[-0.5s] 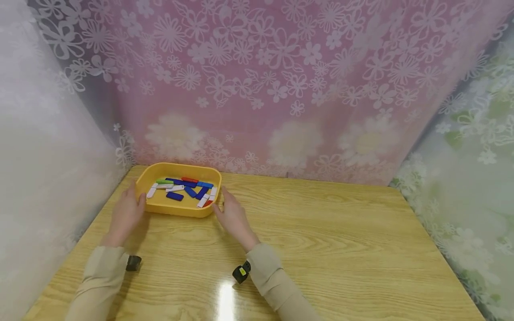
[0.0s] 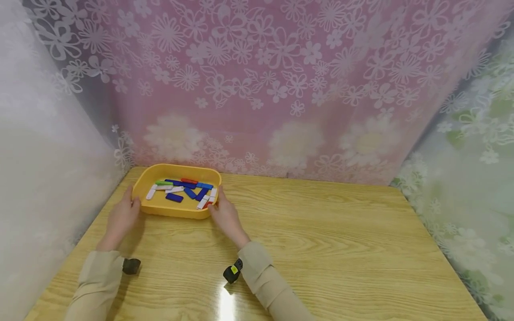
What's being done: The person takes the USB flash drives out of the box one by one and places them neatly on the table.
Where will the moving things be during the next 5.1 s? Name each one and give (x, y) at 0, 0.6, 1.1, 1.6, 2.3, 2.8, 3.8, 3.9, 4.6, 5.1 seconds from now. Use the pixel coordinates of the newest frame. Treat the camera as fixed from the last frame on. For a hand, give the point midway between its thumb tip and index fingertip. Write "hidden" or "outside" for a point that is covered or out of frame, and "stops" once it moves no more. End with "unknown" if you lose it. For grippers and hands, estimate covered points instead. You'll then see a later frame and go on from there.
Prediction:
yellow plastic tray: (177, 191) (179, 191) (187, 192) (195, 193) (207, 193) (219, 194) (237, 194) (238, 194) (252, 195) (258, 195)
left hand: (139, 191) (141, 191) (151, 193) (160, 195) (174, 197) (187, 197) (205, 195) (207, 195) (221, 196) (226, 194)
right hand: (221, 194) (223, 194) (232, 195) (240, 195) (253, 196) (265, 197) (281, 198) (283, 198) (296, 199) (303, 199)

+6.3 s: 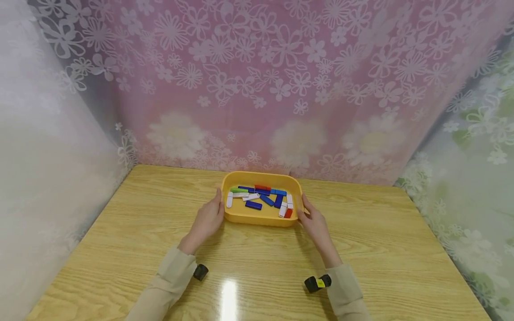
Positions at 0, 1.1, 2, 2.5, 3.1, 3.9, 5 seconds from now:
yellow plastic tray: (262, 199) (265, 206) stops
left hand: (227, 195) (229, 204) (228, 207) (229, 208) (229, 207) (242, 190) (250, 204)
right hand: (306, 202) (310, 211) (309, 214) (291, 225) (287, 233) stops

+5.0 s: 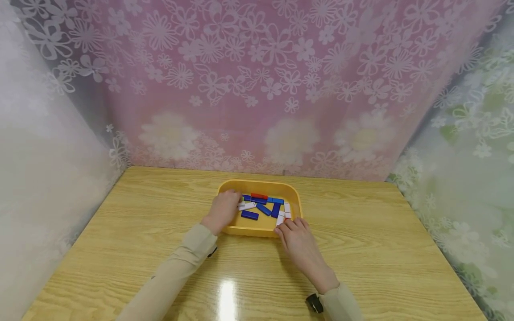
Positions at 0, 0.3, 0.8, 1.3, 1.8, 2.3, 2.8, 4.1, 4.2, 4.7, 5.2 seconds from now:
white rectangular USB drive: hidden hidden (241, 199) (221, 200) (200, 224) (197, 246) (193, 252) hidden hidden hidden hidden
left hand: (244, 203) (246, 202) (250, 197) (232, 196) (210, 218) (208, 241) (203, 247) (238, 203) (243, 204) (242, 213) (240, 208)

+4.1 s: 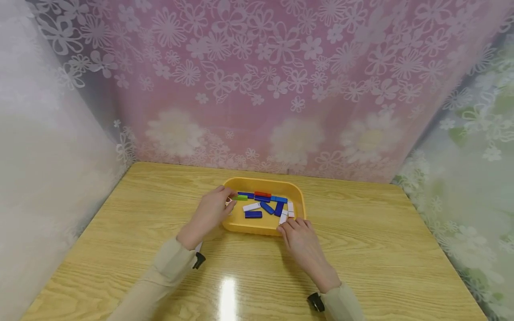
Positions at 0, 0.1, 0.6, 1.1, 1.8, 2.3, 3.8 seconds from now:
white rounded USB drive: (229, 203) hidden hidden hidden (246, 200) (241, 204) (211, 240)
left hand: (242, 201) (247, 202) (246, 211) (244, 205) (253, 200) (253, 199) (221, 233)

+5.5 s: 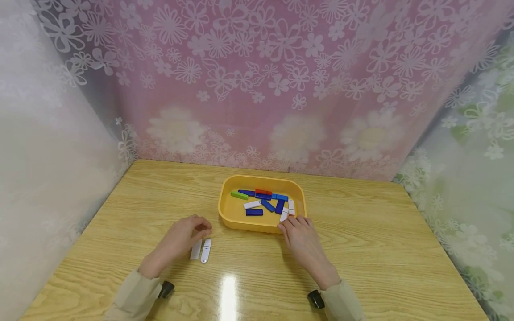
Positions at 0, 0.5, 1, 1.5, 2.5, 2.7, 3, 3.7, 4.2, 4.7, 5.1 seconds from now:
green USB drive: (239, 195) (239, 195) (239, 195) (245, 198) (236, 203) (226, 207) (218, 221) (222, 245) (219, 249) (217, 254) (217, 254)
left hand: (216, 230) (230, 204) (249, 195) (250, 198) (247, 197) (238, 201) (230, 214) (231, 237) (229, 246) (225, 236) (228, 221)

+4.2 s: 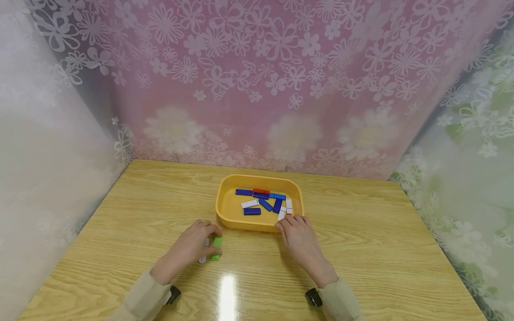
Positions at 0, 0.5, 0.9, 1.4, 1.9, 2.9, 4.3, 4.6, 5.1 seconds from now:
dark blue USB drive: (252, 211) (252, 211) (252, 211) (252, 211) (252, 211) (255, 210) (245, 210) (235, 224) (228, 244)
left hand: (227, 245) (223, 236) (225, 221) (248, 200) (262, 203) (263, 212) (257, 206) (247, 220) (238, 239)

